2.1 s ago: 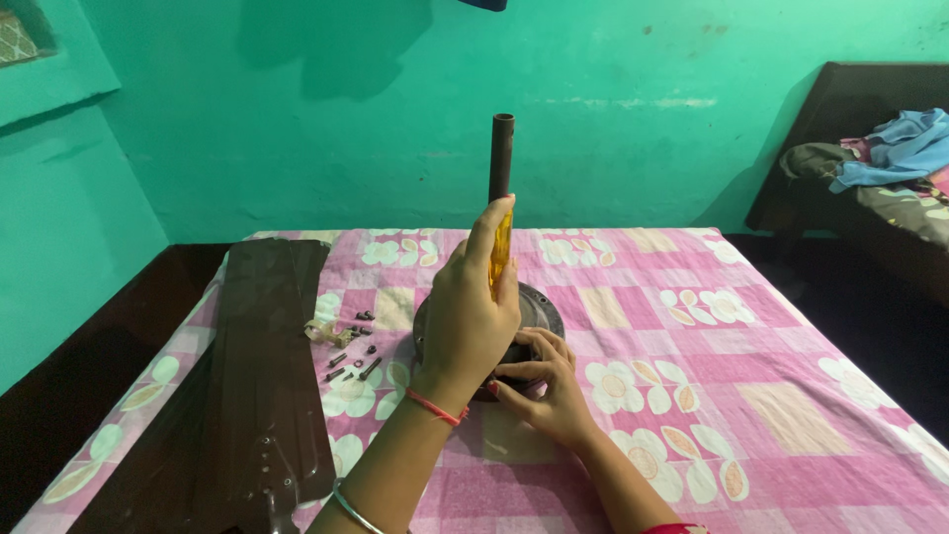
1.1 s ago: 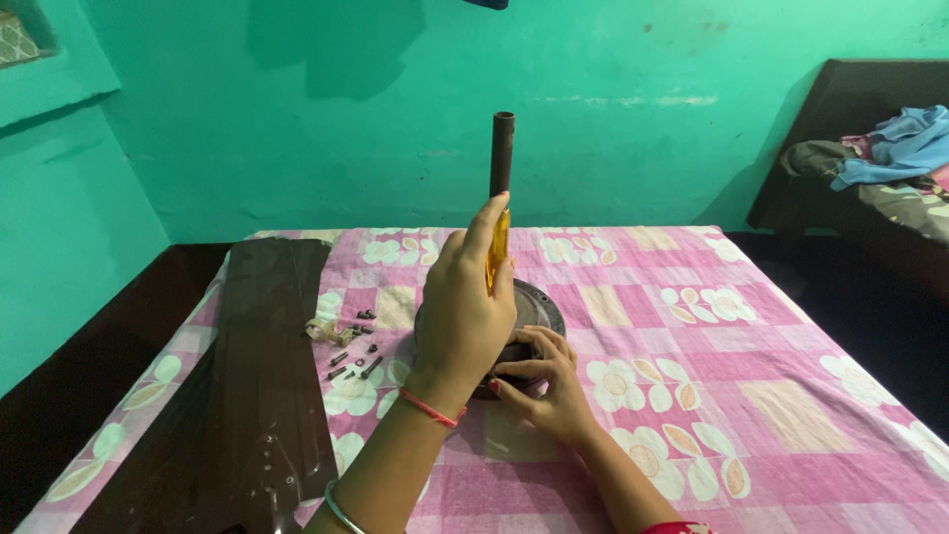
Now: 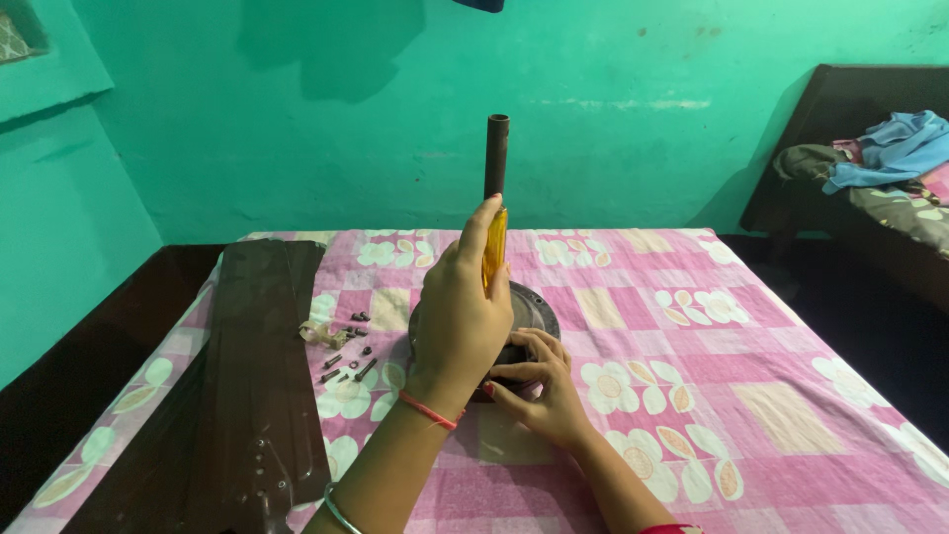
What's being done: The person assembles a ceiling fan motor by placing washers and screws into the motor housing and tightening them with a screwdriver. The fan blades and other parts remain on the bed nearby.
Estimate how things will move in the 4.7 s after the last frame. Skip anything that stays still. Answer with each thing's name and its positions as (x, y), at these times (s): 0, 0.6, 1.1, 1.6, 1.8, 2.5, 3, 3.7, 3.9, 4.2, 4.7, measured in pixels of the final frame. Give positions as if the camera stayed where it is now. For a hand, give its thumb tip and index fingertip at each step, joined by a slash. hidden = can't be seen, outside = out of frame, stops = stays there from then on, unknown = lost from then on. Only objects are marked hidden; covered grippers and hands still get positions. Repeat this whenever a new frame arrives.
left hand: (507, 259)/(495, 192) (511, 267)/(499, 199) (507, 262)/(500, 197) (512, 265)/(493, 199) (511, 263)/(499, 197) (516, 261)/(500, 208) (509, 256)/(501, 198) (521, 270)/(510, 209) (515, 263)/(506, 200) (511, 262)/(501, 201) (505, 260)/(494, 194)

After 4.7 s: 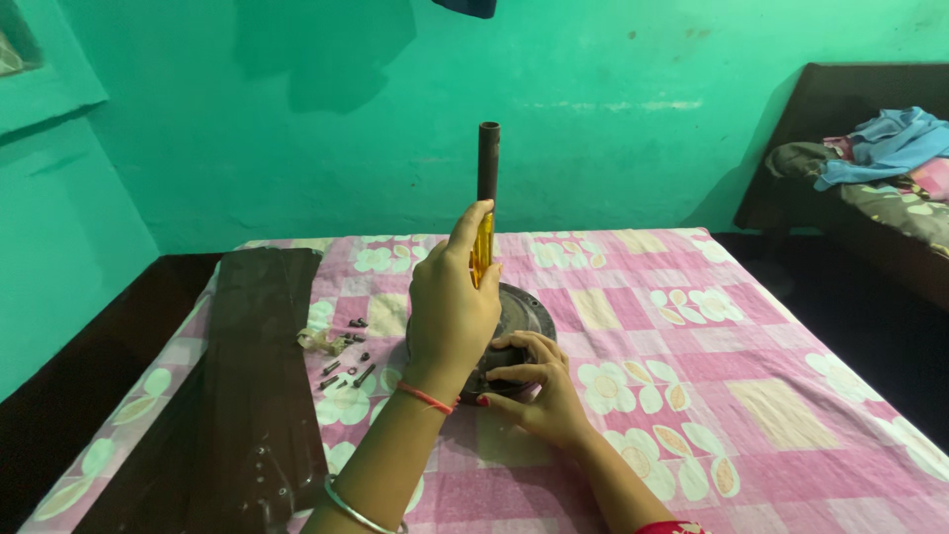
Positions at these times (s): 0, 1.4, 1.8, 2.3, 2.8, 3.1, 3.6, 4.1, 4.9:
yellow-handled screwdriver: (480, 271) (441, 456) stops
fan motor housing with downrod: (509, 317) (480, 325) (476, 330) stops
left hand: (498, 263)/(485, 198) (414, 394)/(426, 364) (418, 392)/(428, 368) (435, 399)/(441, 378) (475, 412)/(478, 394) (424, 398)/(436, 373) (428, 397)/(438, 376) (470, 407)/(475, 383) (416, 389)/(425, 365)
right hand: (487, 406)/(489, 381) (467, 413)/(460, 383) (470, 421)/(465, 386) (490, 413)/(485, 384) (528, 398)/(520, 376) (494, 417)/(495, 385) (496, 411)/(490, 382) (529, 389)/(522, 368) (498, 411)/(489, 384)

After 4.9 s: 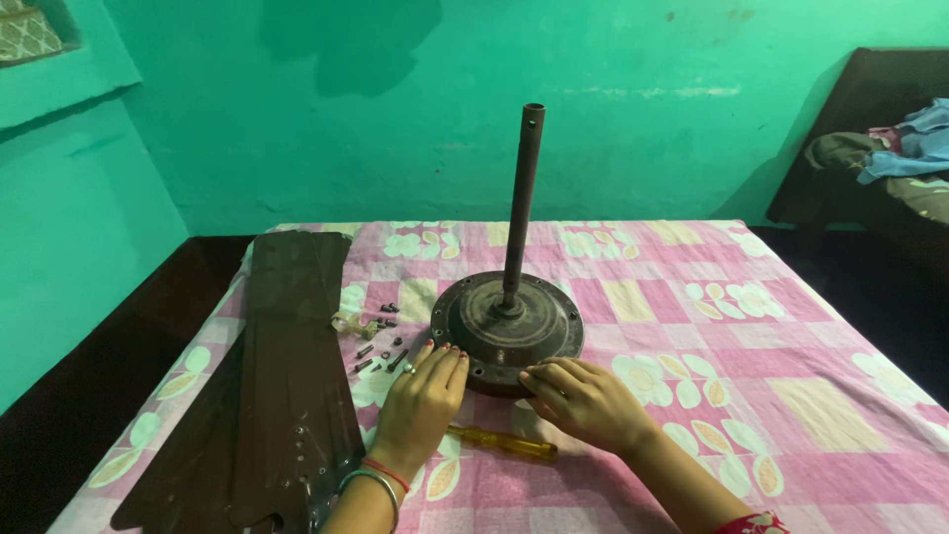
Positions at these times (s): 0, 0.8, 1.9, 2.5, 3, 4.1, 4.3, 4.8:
left hand: (451, 376)/(460, 354) (485, 405)/(498, 381) (333, 375)/(335, 359) (346, 380)/(344, 364) (390, 357)/(389, 351) (518, 404)/(519, 369) (519, 403)/(523, 373) (520, 405)/(526, 377)
right hand: (533, 402)/(525, 375) (569, 391)/(565, 369) (394, 359)/(386, 353) (386, 354)/(384, 353) (436, 352)/(429, 340) (564, 343)/(565, 314) (560, 343)/(577, 303) (561, 344)/(571, 313)

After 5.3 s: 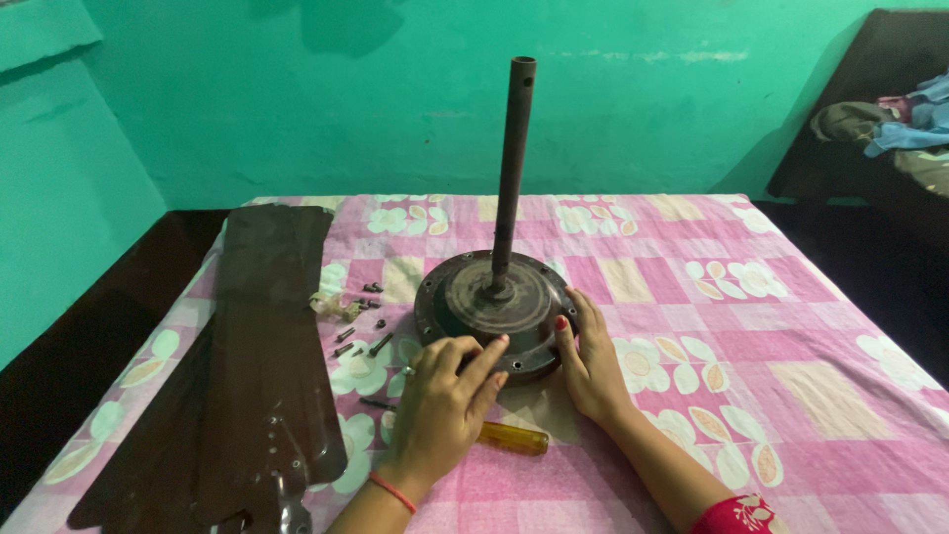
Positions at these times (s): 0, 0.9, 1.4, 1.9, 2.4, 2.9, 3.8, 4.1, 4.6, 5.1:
yellow-handled screwdriver: (491, 435) (491, 435) (491, 435) (491, 435) (491, 435) (491, 435) (480, 425) (481, 425) (491, 427) (466, 313)
dark metal screw: (342, 350) (342, 350) (338, 331) (482, 304) (508, 321) (521, 339) (516, 353) (513, 358) (519, 356) (520, 352)
small metal washer: (345, 344) (345, 344) (350, 365) (489, 308) (511, 324) hidden hidden hidden hidden hidden
left hand: (502, 378)/(501, 339) (328, 343)/(326, 338) (337, 337)/(332, 333) (472, 312)/(474, 297) (503, 323)/(509, 316) (489, 389)/(486, 384) (478, 444)/(481, 420) (479, 445)/(484, 421) (503, 451)/(508, 421) (477, 333)/(472, 303)
right hand: (562, 323)/(572, 288) (370, 406)/(358, 379) (367, 382)/(359, 371) (504, 318)/(495, 304) (519, 339)/(515, 307) (525, 345)/(519, 326) (520, 359)/(514, 344) (519, 363)/(512, 346) (525, 360)/(513, 341) (531, 363)/(517, 338)

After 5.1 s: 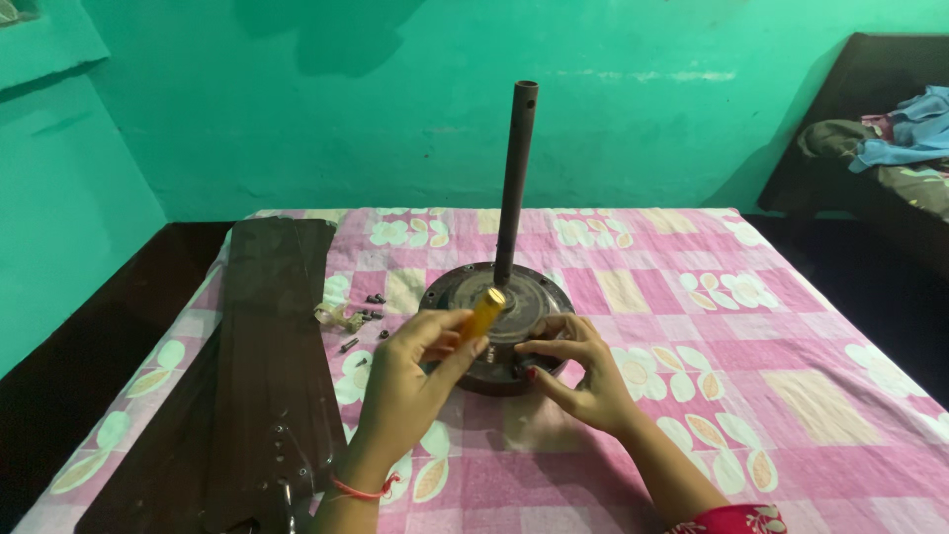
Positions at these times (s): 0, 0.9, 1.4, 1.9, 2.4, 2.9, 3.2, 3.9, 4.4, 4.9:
yellow-handled screwdriver: (474, 326) (529, 268) (544, 266) (563, 262) (582, 261) (575, 259) (572, 262) (577, 260) stops
left hand: (483, 346)/(478, 317) (512, 259)/(484, 219) (539, 262)/(500, 225) (552, 251)/(525, 205) (562, 260)/(552, 192) (560, 265)/(550, 191) (558, 259)/(541, 190) (558, 259)/(548, 185) (558, 263)/(547, 187) (557, 252)/(548, 180)

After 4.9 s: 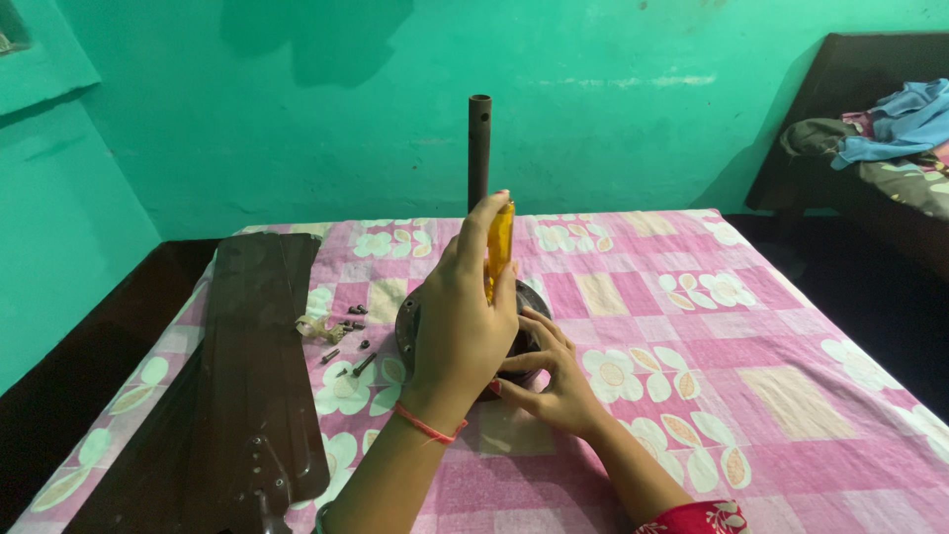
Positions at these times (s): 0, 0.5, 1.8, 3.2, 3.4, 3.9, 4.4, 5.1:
left hand: (515, 258)/(500, 189) (514, 259)/(495, 192) (521, 264)/(506, 186) (534, 269)/(521, 200) (527, 262)/(516, 192) (531, 265)/(518, 193) (520, 262)/(503, 196) (523, 263)/(506, 202)

